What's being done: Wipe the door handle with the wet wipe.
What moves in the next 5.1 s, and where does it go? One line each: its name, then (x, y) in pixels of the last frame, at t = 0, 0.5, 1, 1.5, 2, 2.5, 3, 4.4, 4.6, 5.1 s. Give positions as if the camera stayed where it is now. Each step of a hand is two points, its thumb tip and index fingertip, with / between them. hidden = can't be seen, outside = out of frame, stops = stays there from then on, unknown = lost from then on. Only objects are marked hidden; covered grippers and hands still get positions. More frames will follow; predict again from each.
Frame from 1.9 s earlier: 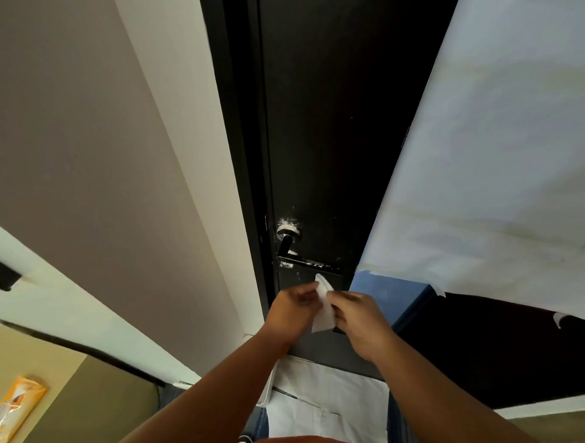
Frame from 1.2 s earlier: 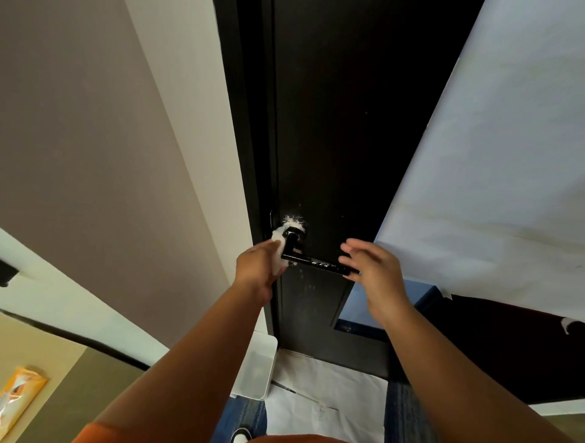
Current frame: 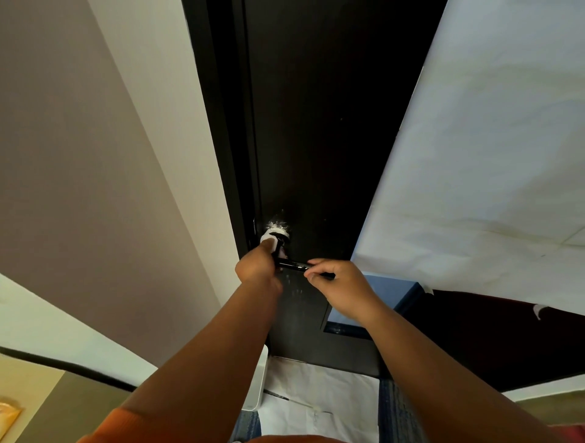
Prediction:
white wet wipe: (270, 239) (272, 236) (270, 239) (273, 234) (289, 248) (273, 241) (274, 238) (314, 314) (329, 297) (280, 249)
left hand: (275, 241)/(276, 245) (274, 242)/(275, 245) (274, 242)/(275, 245) (277, 240)/(277, 242) (278, 249)/(289, 242) (277, 241)/(275, 246) (278, 241)/(275, 245) (309, 306)/(309, 295) (304, 300)/(305, 287) (266, 258)/(269, 254)
right hand: (309, 275)/(302, 273) (309, 274)/(302, 273) (310, 275)/(303, 274) (311, 277)/(303, 272) (311, 278)/(304, 273) (319, 276)/(311, 271) (332, 274)/(325, 271) (316, 315)/(317, 301) (336, 297)/(337, 292) (292, 245)/(287, 245)

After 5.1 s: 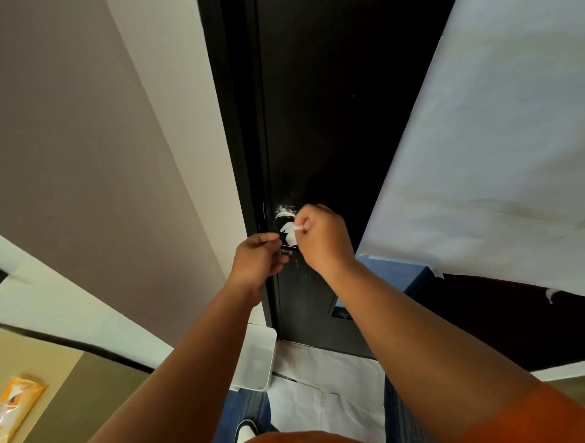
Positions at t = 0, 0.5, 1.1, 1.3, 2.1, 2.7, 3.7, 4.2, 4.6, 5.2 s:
white wet wipe: (291, 232) (281, 226) (286, 233) (308, 228) (297, 225) (296, 226) (288, 219) (271, 213) (280, 216) (289, 223)
right hand: (303, 228)/(298, 228) (287, 231)/(281, 227) (299, 235)/(296, 230) (322, 229)/(320, 225) (299, 228)/(297, 217) (299, 232)/(298, 219) (294, 227)/(293, 212) (277, 224)/(274, 210) (287, 224)/(288, 208) (305, 226)/(300, 222)

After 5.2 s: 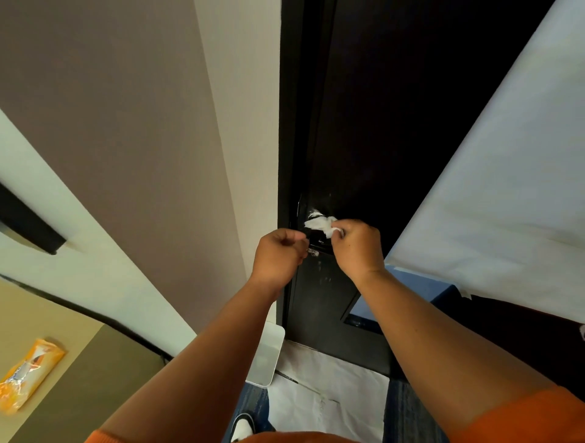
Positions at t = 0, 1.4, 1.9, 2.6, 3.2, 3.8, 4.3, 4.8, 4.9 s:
white wet wipe: (322, 225) (295, 236) (307, 220) (302, 222) (309, 215) (317, 212) (309, 211) (319, 216) (320, 214)
left hand: (302, 240)/(306, 237) (296, 234)/(295, 237) (309, 223)/(310, 219) (306, 217)/(311, 228) (314, 215)/(311, 222) (324, 213)/(323, 213) (315, 211)/(315, 211) (326, 214)/(326, 213) (328, 216)/(328, 213)
right hand: (338, 229)/(333, 225) (361, 249)/(356, 242) (346, 258)/(340, 247) (348, 262)/(342, 247) stops

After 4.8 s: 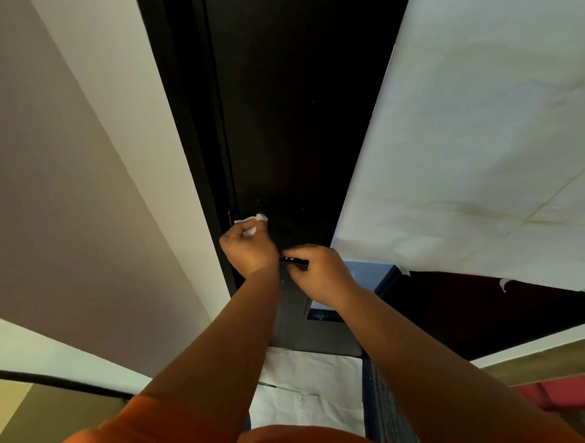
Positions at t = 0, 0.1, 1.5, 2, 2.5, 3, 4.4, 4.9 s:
white wet wipe: (252, 222) (253, 221) (241, 233) (235, 234) (241, 236) (243, 230) (266, 242) (239, 226)
left hand: (259, 219)/(259, 218) (261, 221)/(261, 218) (248, 237)/(247, 234) (244, 237)/(259, 240) (254, 234)/(248, 232) (250, 234)/(239, 224) (252, 232)/(265, 239) (237, 233)/(236, 229)

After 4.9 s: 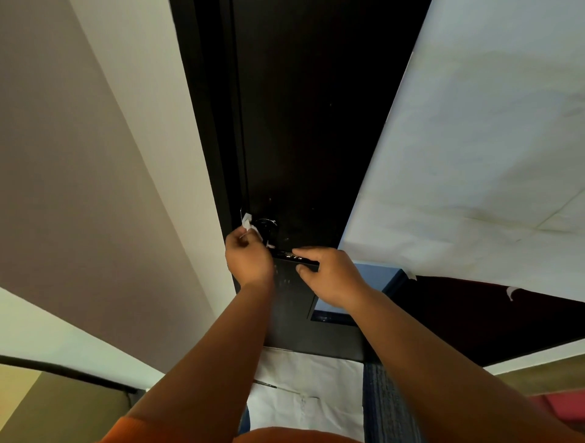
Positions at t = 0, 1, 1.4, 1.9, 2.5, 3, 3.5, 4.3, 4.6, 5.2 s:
white wet wipe: (250, 225) (260, 221) (266, 217) (267, 219) (280, 229) (291, 236) (288, 234) (264, 291) (308, 288) (324, 251)
left hand: (248, 231)/(247, 228) (277, 237)/(280, 226) (262, 224)/(268, 215) (275, 239)/(288, 223) (272, 240)/(277, 231) (277, 237)/(277, 229) (267, 241)/(277, 231) (265, 281)/(269, 291) (297, 293)/(310, 289) (241, 241)/(245, 238)
right hand: (299, 266)/(293, 248) (298, 265)/(293, 249) (297, 266)/(293, 249) (299, 264)/(294, 248) (301, 265)/(295, 250) (303, 265)/(297, 250) (305, 263)/(296, 250) (324, 256)/(319, 246) (296, 294)/(295, 285) (324, 247)/(329, 243)

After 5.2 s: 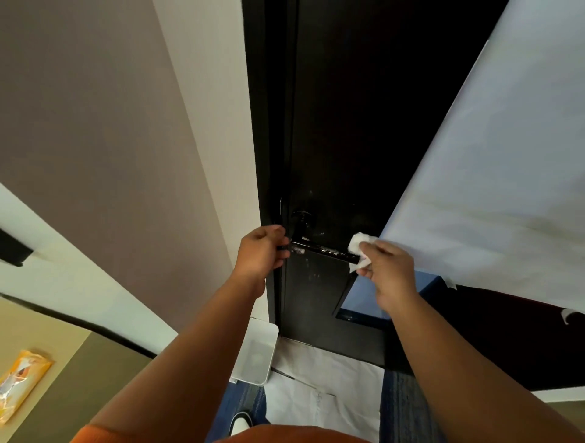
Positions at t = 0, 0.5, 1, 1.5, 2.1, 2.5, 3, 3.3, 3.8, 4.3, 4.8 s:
white wet wipe: (361, 248) (306, 227) (307, 229) (330, 219) (309, 229) (284, 209) (312, 228) (310, 226) (293, 214) (285, 220) (307, 223)
left hand: (279, 231)/(283, 229) (292, 242)/(292, 233) (292, 244)/(292, 233) (298, 236)/(296, 234) (297, 240)/(294, 236) (280, 250)/(297, 242) (288, 236)/(294, 231) (292, 237)/(295, 233) (289, 239)/(296, 236) (281, 236)/(293, 244) (284, 236)/(293, 238)
right hand: (361, 245)/(367, 241) (310, 226)/(309, 220) (308, 230)/(303, 237) (340, 215)/(337, 209) (307, 229)/(310, 213) (288, 237)/(280, 212) (309, 246)/(315, 225) (305, 248)/(314, 221) (296, 241)/(298, 212) (298, 236)/(292, 217) (313, 243)/(309, 214)

